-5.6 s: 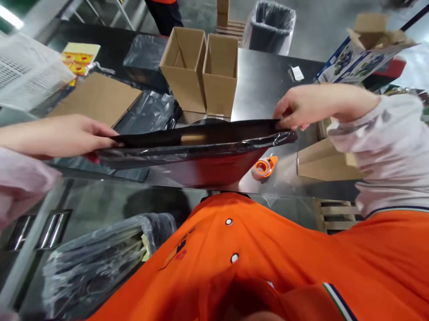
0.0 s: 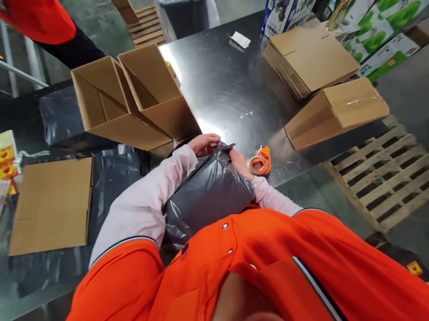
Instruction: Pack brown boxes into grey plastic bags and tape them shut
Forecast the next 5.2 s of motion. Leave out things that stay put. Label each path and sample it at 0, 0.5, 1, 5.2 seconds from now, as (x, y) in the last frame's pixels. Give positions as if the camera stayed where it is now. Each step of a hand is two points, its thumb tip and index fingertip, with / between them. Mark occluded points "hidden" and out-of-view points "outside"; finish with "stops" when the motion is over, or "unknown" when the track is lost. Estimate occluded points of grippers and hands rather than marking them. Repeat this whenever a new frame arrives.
grey plastic bag with box inside: hidden (200, 201) (179, 233) (191, 213)

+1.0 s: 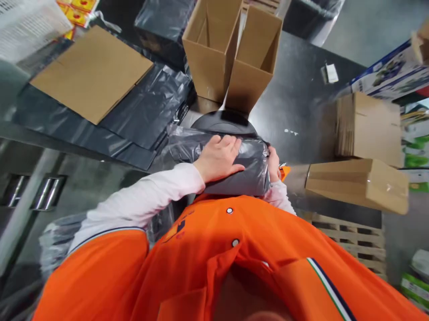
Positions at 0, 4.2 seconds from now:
left hand: (240, 169)/(234, 147) (187, 139)/(175, 140)

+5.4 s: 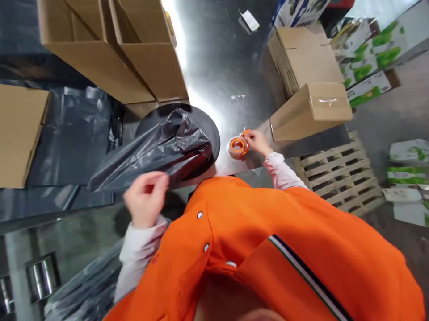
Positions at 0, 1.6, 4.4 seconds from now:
grey plastic bag with box inside: (164, 152) (164, 152) (148, 138)
orange tape dispenser: (239, 146) (139, 137) (115, 174)
round black turntable: (180, 143) (180, 143) (172, 160)
left hand: (164, 177)/(165, 174) (136, 157)/(135, 131) (108, 170)/(126, 160)

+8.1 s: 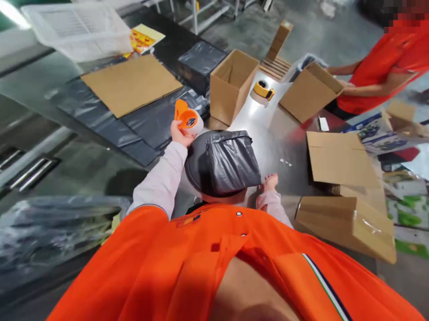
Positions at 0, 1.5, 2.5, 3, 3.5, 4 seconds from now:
grey plastic bag with box inside: (231, 162) (217, 181) (218, 177) (218, 177) (209, 168) (198, 154)
orange tape dispenser: (188, 119) (172, 145) (215, 135) (182, 162) (144, 195) (202, 224)
left hand: (184, 119)/(188, 112) (164, 142)/(176, 130) (210, 123)/(219, 125) unknown
right hand: (267, 165)/(258, 170) (255, 154)/(245, 164) (241, 140)/(243, 142) (254, 188)/(247, 172) (234, 194)/(234, 172) (198, 182)/(213, 156)

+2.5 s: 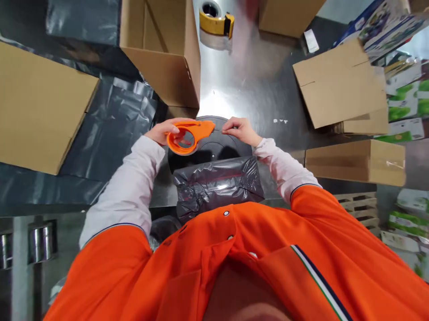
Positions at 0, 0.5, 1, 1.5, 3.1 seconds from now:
grey plastic bag with box inside: (219, 186) (219, 186) (203, 182) (183, 182) (182, 152)
orange tape dispenser: (188, 136) (171, 186) (155, 233) (225, 227) (120, 152)
right hand: (224, 131)/(227, 131) (259, 177)/(247, 164) (242, 193)/(232, 169) (201, 203)/(202, 171) unknown

